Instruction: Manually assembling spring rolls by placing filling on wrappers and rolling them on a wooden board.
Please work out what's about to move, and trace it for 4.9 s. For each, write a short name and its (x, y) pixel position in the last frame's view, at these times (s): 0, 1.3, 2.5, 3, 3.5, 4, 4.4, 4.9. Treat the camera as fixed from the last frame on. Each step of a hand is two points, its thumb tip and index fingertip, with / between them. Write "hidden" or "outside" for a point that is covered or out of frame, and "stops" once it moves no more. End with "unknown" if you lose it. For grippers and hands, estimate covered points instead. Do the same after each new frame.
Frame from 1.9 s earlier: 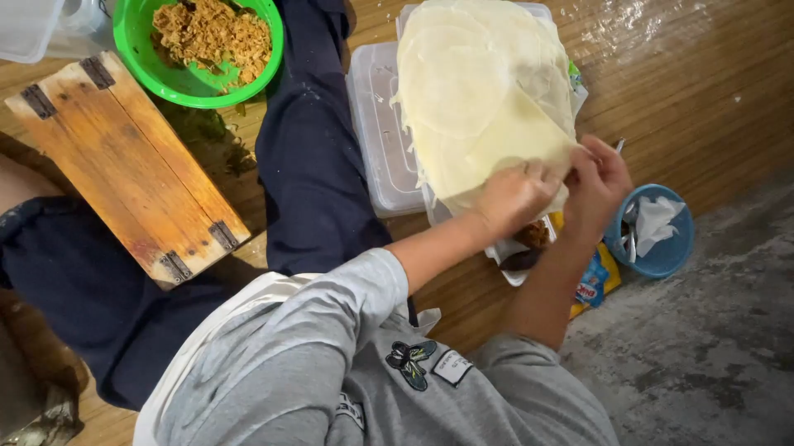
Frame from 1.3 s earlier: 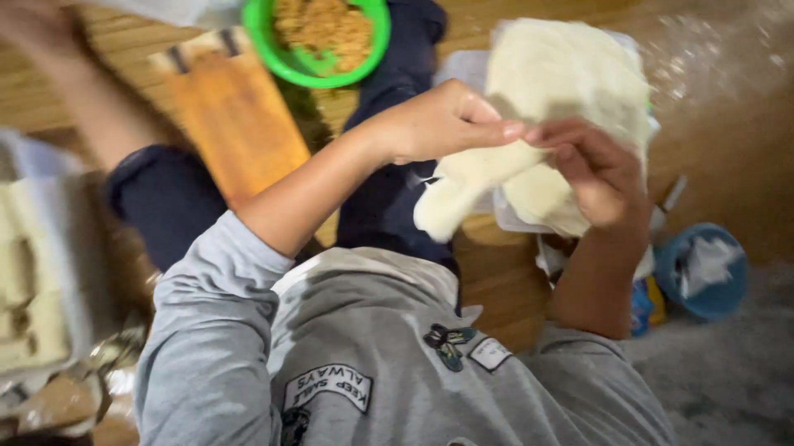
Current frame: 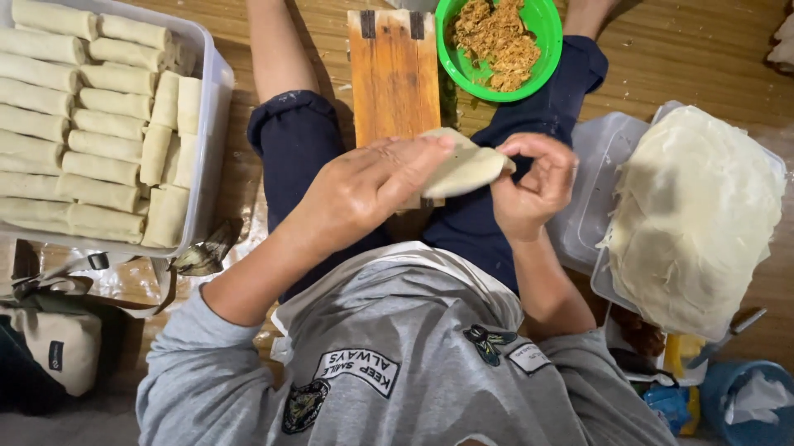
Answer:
thin pale spring roll wrapper: (459, 167) (380, 77) (391, 133) stops
portion of shredded orange filling: hidden hidden hidden hidden (506, 63) (506, 54) (375, 160) (385, 160)
left hand: (427, 172)/(449, 143) (355, 110)/(355, 107) (408, 200)/(373, 152) (403, 185)/(376, 139) (398, 189)/(372, 147) (386, 183)/(361, 147) (358, 175)/(351, 153) (386, 170)/(377, 146)
right hand: (494, 141)/(522, 148) (381, 145)/(386, 97) (463, 97)/(464, 96) (498, 34)/(502, 27) (511, 58)/(514, 56) (509, 46)/(516, 39) (385, 164)/(380, 154) (403, 167)/(395, 157)

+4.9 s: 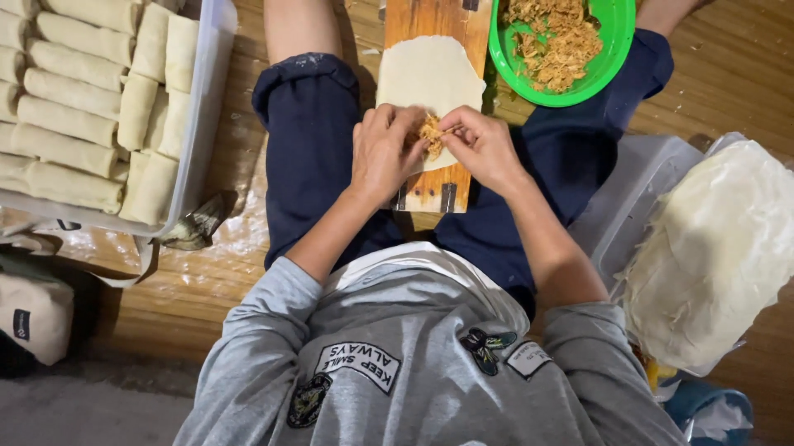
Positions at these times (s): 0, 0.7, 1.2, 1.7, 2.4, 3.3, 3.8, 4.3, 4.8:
left hand: (430, 145)/(425, 117) (407, 143)/(407, 128) (413, 135)/(408, 131) (409, 131)/(425, 115) (421, 151)/(428, 127) (416, 158)/(421, 108) (420, 167)/(421, 170) (425, 161)/(427, 162) (421, 158)/(413, 153)
right hand: (448, 143)/(442, 132) (565, 100)/(567, 80) (446, 137)/(444, 132) (449, 137)/(446, 132) (441, 155)/(439, 136) (451, 132)/(448, 129) (449, 138)/(445, 136) (440, 149)/(437, 139) (437, 160)/(439, 151)

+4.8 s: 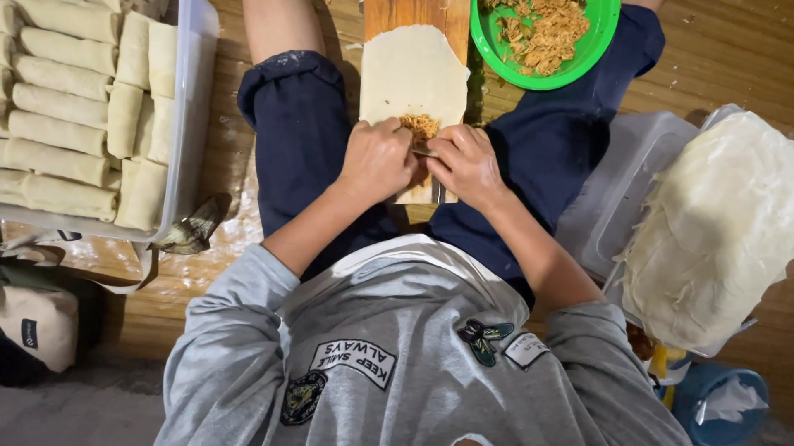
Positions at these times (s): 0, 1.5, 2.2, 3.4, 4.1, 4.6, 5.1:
thin pale spring roll wrapper: (413, 89) (414, 83) (412, 81) (392, 84) (401, 84) (389, 79) (398, 89)
left hand: (408, 153)/(400, 149) (399, 127)/(397, 89) (436, 158)/(433, 116) (418, 144)/(431, 108) (413, 154)/(410, 122) (406, 158)/(410, 128) (387, 141)/(350, 110)
right hand: (424, 154)/(425, 145) (439, 121)/(443, 102) (446, 115)/(443, 100) (419, 185)/(449, 146) (429, 109)/(417, 103) (409, 110)/(410, 108) (543, 22)/(537, 21)

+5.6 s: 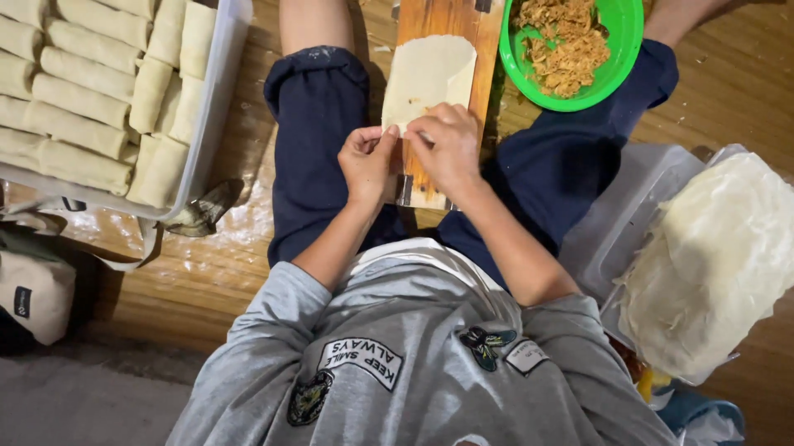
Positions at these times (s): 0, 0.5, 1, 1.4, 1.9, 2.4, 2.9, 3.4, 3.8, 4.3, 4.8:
thin pale spring roll wrapper: (427, 87) (436, 92) (435, 91) (441, 88) (441, 95) (452, 97) (453, 95) (460, 97) (468, 83) (470, 58) (477, 42)
left hand: (397, 127)/(386, 130) (425, 139)/(427, 121) (429, 139)/(429, 119) (448, 143)/(435, 115) (451, 157)/(440, 117) (441, 143)/(444, 126) (430, 108)/(433, 98) (436, 123)/(432, 99) (448, 80)/(463, 57) (446, 28)/(451, 11) (461, 47)/(461, 19)
right hand: (407, 131)/(409, 134) (416, 84)/(433, 54) (433, 81)/(440, 54) (479, 93)/(483, 82) (444, 80)/(450, 73) (451, 150)/(457, 130) (479, 116)/(464, 105) (479, 131)/(483, 103) (493, 81)/(492, 70) (500, 44)/(494, 44) (488, 63)/(488, 39)

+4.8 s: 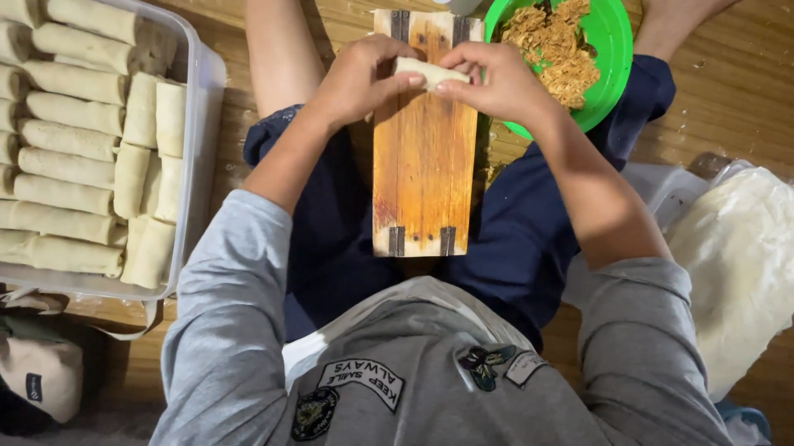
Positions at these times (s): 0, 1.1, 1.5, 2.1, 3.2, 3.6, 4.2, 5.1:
thin pale spring roll wrapper: (431, 76) (409, 125) (377, 142) (31, 197) hidden hidden hidden hidden
left hand: (416, 82)/(412, 57) (398, 86)/(390, 54) (373, 139)/(366, 132) outside outside (224, 116)/(191, 130) (405, 146)/(404, 110) (404, 137)/(403, 105)
right hand: (444, 93)/(441, 71) (414, 134)/(403, 111) (383, 153)/(380, 136) (356, 191)/(346, 174) (401, 222)/(393, 209) (619, 221)/(619, 215) (699, 227)/(712, 227) (688, 209)/(694, 209)

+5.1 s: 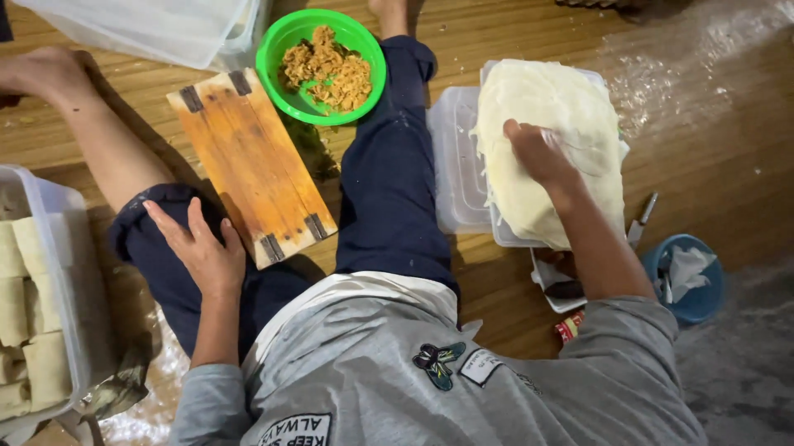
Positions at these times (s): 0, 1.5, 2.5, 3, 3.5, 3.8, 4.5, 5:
thin pale spring roll wrapper: hidden (605, 116) (220, 242) (231, 261) (206, 218) (208, 178) (217, 183) (227, 202)
left hand: (224, 220)/(197, 198) (216, 232)/(200, 208) (229, 240)/(229, 226) (183, 259)/(197, 245) (153, 226)/(144, 208) (167, 189)/(167, 193) (226, 224)/(209, 202) (251, 257)/(223, 227)
right hand: (509, 145)/(513, 143) (662, 86)/(672, 91) (235, 280)/(228, 263) (256, 194)/(251, 216) (236, 185)/(226, 176) (252, 151)/(234, 148) (267, 190)/(253, 183) (290, 209)/(270, 192)

